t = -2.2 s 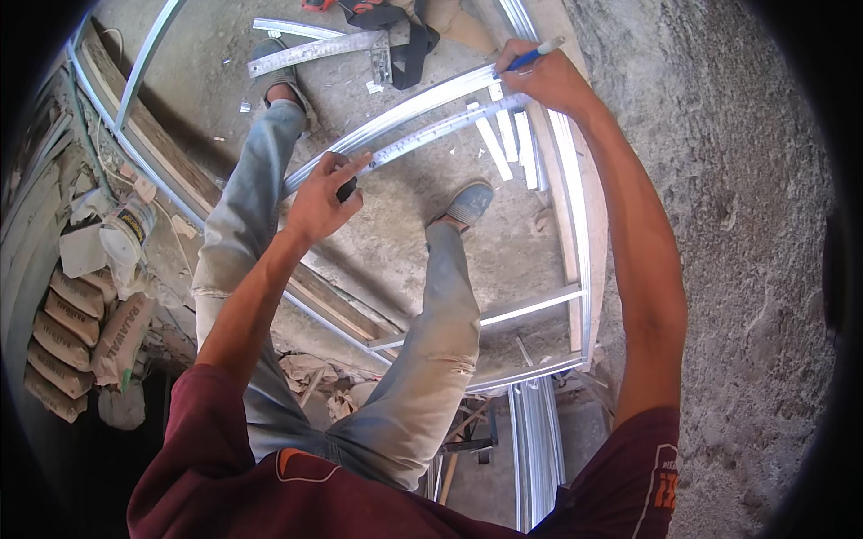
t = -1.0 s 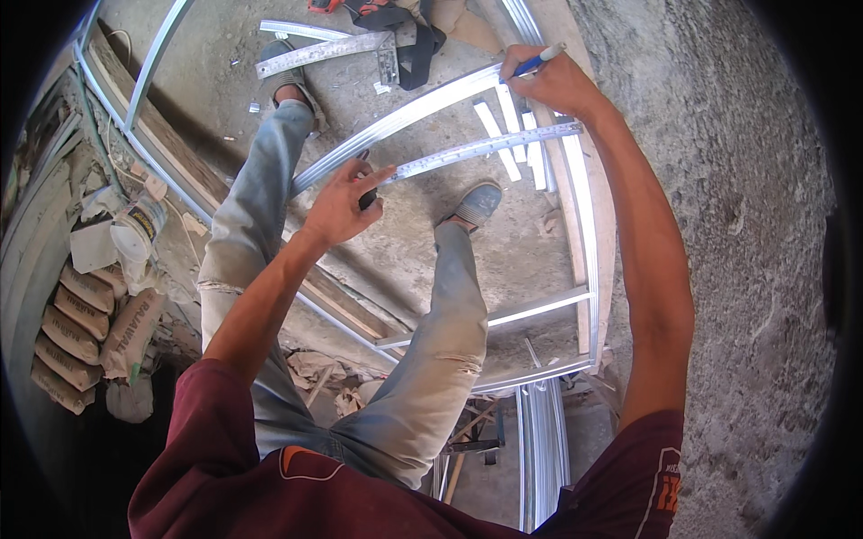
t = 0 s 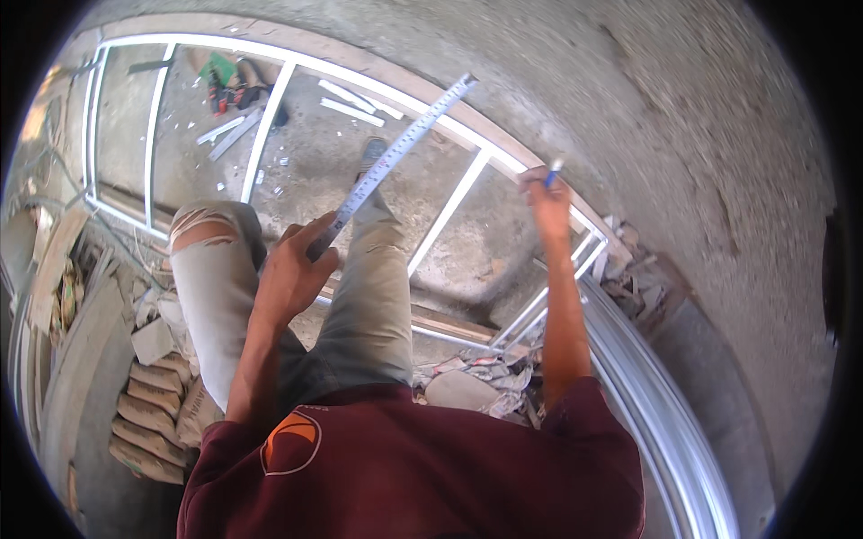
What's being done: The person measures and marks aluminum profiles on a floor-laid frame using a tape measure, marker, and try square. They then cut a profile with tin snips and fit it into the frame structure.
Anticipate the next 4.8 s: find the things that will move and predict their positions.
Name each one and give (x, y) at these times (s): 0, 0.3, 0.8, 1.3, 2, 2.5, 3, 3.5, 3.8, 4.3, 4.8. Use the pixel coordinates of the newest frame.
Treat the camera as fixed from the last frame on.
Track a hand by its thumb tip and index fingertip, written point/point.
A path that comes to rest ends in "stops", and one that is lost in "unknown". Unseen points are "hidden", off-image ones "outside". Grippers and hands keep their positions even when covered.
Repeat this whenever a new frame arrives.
red and black tape measure: (321, 245) (324, 272) (341, 282) (426, 253) (434, 247) (434, 244) (434, 243) (436, 247) stops
blue marker pen: (553, 174) (461, 296) (451, 383) (559, 270) (492, 150) (482, 150) stops
left hand: (330, 255)/(327, 217) (328, 282)/(325, 243) (356, 287)/(350, 257) (429, 257)/(424, 235) (439, 248)/(434, 229) (439, 244)/(434, 225) (440, 244)/(434, 225) (441, 247)/(436, 227) (444, 249)/(442, 229) unknown
right hand: (532, 185)/(520, 179) (449, 305)/(446, 308) (445, 379)/(431, 380) (556, 260)/(541, 264) (480, 163)/(479, 159) stops

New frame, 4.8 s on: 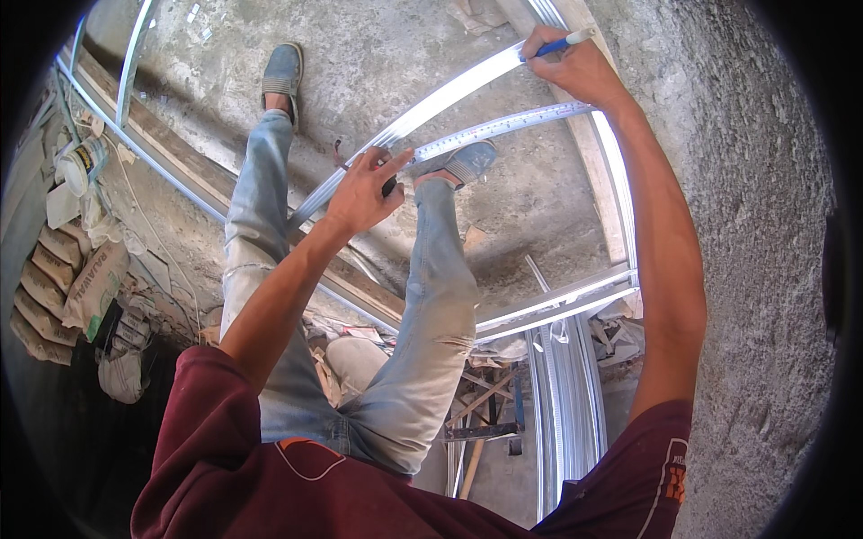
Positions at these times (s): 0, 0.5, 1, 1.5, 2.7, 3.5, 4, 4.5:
red and black tape measure: (390, 185) (376, 194) (436, 296) (499, 345) (522, 324) (523, 311) (517, 306) (517, 302)
blue marker pen: (557, 46) (646, 95) (478, 389) (514, 335) (565, 322) (619, 284) (626, 285) (608, 287)
left hand: (397, 189)/(411, 152) (386, 198)/(401, 158) (441, 304)/(469, 275) (506, 339)/(520, 326) (581, 319)/(570, 308) (625, 294)/(619, 272) (625, 295)/(623, 282) (603, 292)/(607, 291)
right hand: (532, 62)/(531, 58) (597, 83)/(601, 74) (472, 373)/(470, 370) (523, 345)/(507, 334) (522, 323)/(529, 314) (526, 311)/(527, 300) (517, 305)/(524, 297) (514, 299)/(529, 297)

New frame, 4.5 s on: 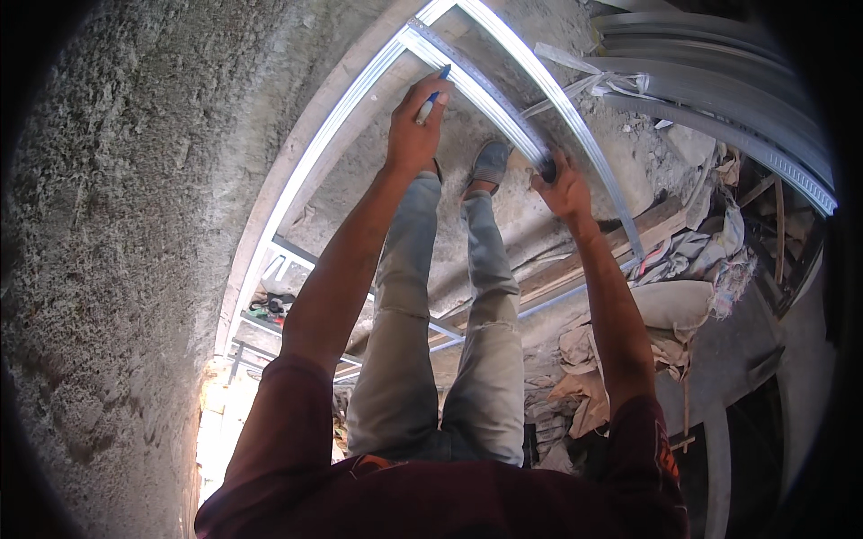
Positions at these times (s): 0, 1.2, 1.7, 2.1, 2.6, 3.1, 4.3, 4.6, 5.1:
red and black tape measure: (547, 170) (547, 172) (547, 172) (548, 172) (547, 172) (516, 195) (532, 310) (544, 323) (544, 220)
blue marker pen: (433, 96) (433, 88) (434, 88) (433, 89) (431, 89) (410, 171) (546, 298) (547, 306) (613, 314)
left hand: (447, 97)/(448, 85) (446, 90)/(449, 78) (446, 89)/(449, 79) (448, 90)/(448, 81) (446, 91)/(447, 81) (430, 159)/(436, 143) (557, 289)/(541, 299) (571, 307)/(556, 301) (571, 219)/(549, 209)
right hand: (536, 179)/(551, 142) (537, 180)/(553, 144) (537, 180)/(554, 143) (535, 181)/(554, 143) (534, 181)/(553, 142) (504, 206)/(519, 165) (552, 322)/(562, 305) (547, 316)/(544, 307) (609, 312)/(601, 306)

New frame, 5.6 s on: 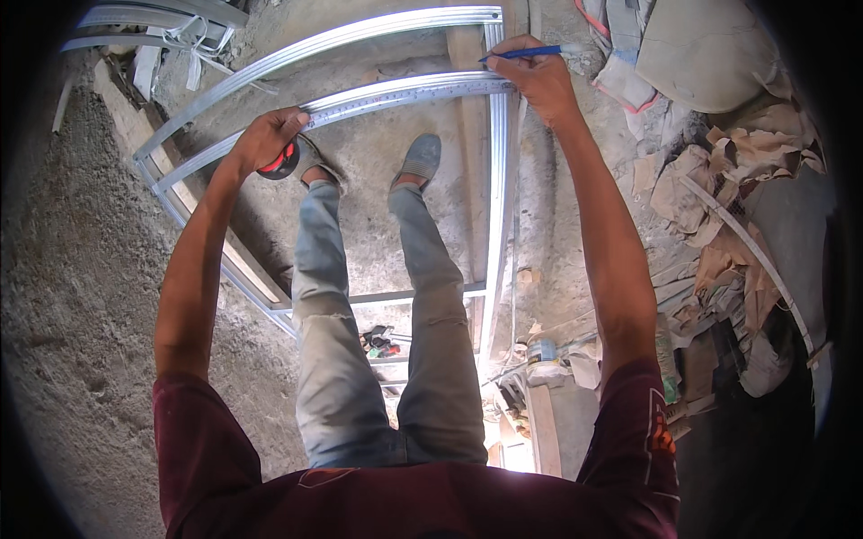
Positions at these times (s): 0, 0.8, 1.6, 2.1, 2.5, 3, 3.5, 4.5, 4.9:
red and black tape measure: (280, 159) (276, 160) (275, 156) (275, 156) (276, 156) (276, 158) (281, 221) (356, 346) (369, 323)
blue marker pen: (529, 53) (521, 28) (490, 55) (483, 55) (483, 54) (485, 53) (529, 49) (510, 425) (516, 348)
left hand: (307, 118)/(304, 124) (305, 118)/(303, 127) (304, 114)/(301, 125) (303, 114)/(301, 123) (304, 114)/(300, 125) (306, 118)/(301, 130) (306, 180)/(303, 189) (376, 325)/(369, 322) (383, 304)/(378, 303)
right hand: (491, 63)/(494, 54) (484, 46)/(484, 38) (457, 74)/(457, 68) (455, 75)/(456, 69) (454, 73)/(455, 68) (454, 73)/(457, 65) (483, 60)/(485, 53) (506, 412)/(509, 408) (503, 340)/(507, 336)

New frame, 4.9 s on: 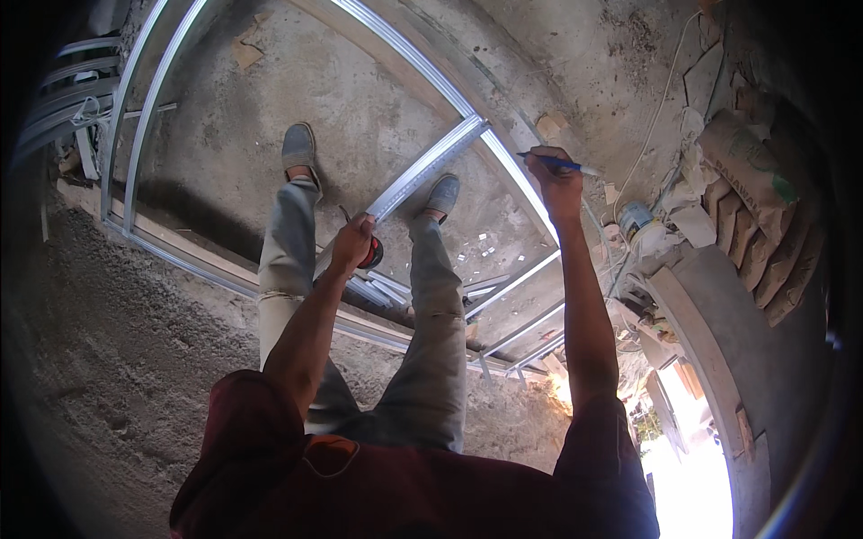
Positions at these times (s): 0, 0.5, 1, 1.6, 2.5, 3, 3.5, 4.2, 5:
red and black tape measure: (369, 252) (373, 243) (374, 237) (379, 240) (384, 240) (383, 240) (382, 241) (383, 240) (401, 251)
blue marker pen: (556, 163) (510, 106) (474, 112) (469, 115) (470, 113) (466, 116) (463, 120) (466, 120) (518, 215)
right hand: (528, 161)/(531, 154) (486, 116)/(487, 107) (462, 126)/(460, 120) (458, 129)/(456, 123) (458, 129)/(456, 123) (455, 134)/(453, 130) (454, 137)/(452, 133) (454, 135)/(452, 131) (495, 207)/(493, 203)

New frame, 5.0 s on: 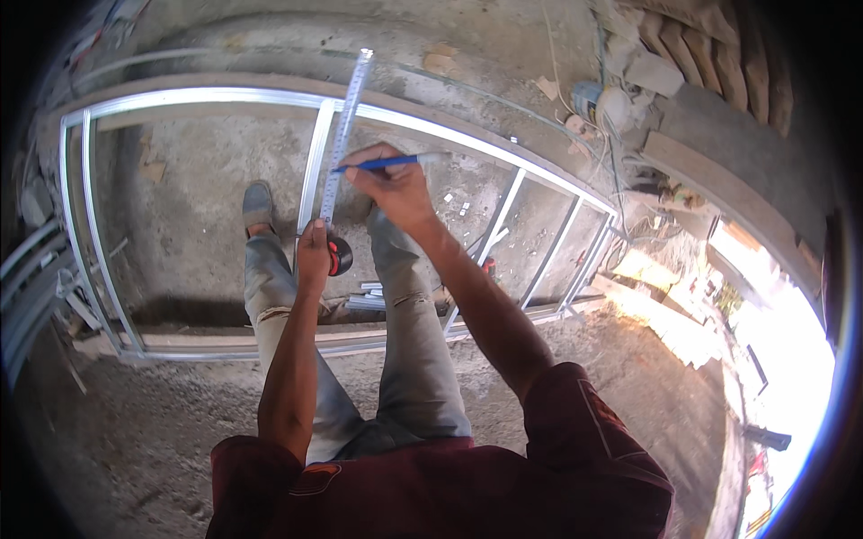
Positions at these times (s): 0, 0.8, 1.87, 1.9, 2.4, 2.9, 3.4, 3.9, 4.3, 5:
red and black tape measure: (337, 255) (498, 271) (485, 267) (485, 263) (484, 259) (483, 259) stops
blue marker pen: (386, 162) (501, 240) (492, 196) (495, 193) (491, 196) (497, 191) (497, 192) (495, 179) stops
left hand: (319, 221)/(330, 230) (505, 241)/(498, 249) (497, 188)/(490, 182) (499, 185)/(492, 180) (498, 202)/(491, 201) (506, 196)/(507, 193) (493, 190)/(505, 196) (488, 184)/(493, 187) (490, 183)/(496, 176) (496, 184)/(501, 177)
right hand: (353, 169)/(352, 166) (507, 269)/(501, 252) (477, 270)/(487, 258) (476, 266)/(487, 255) (476, 259)/(489, 250) (473, 256)/(486, 251) stops

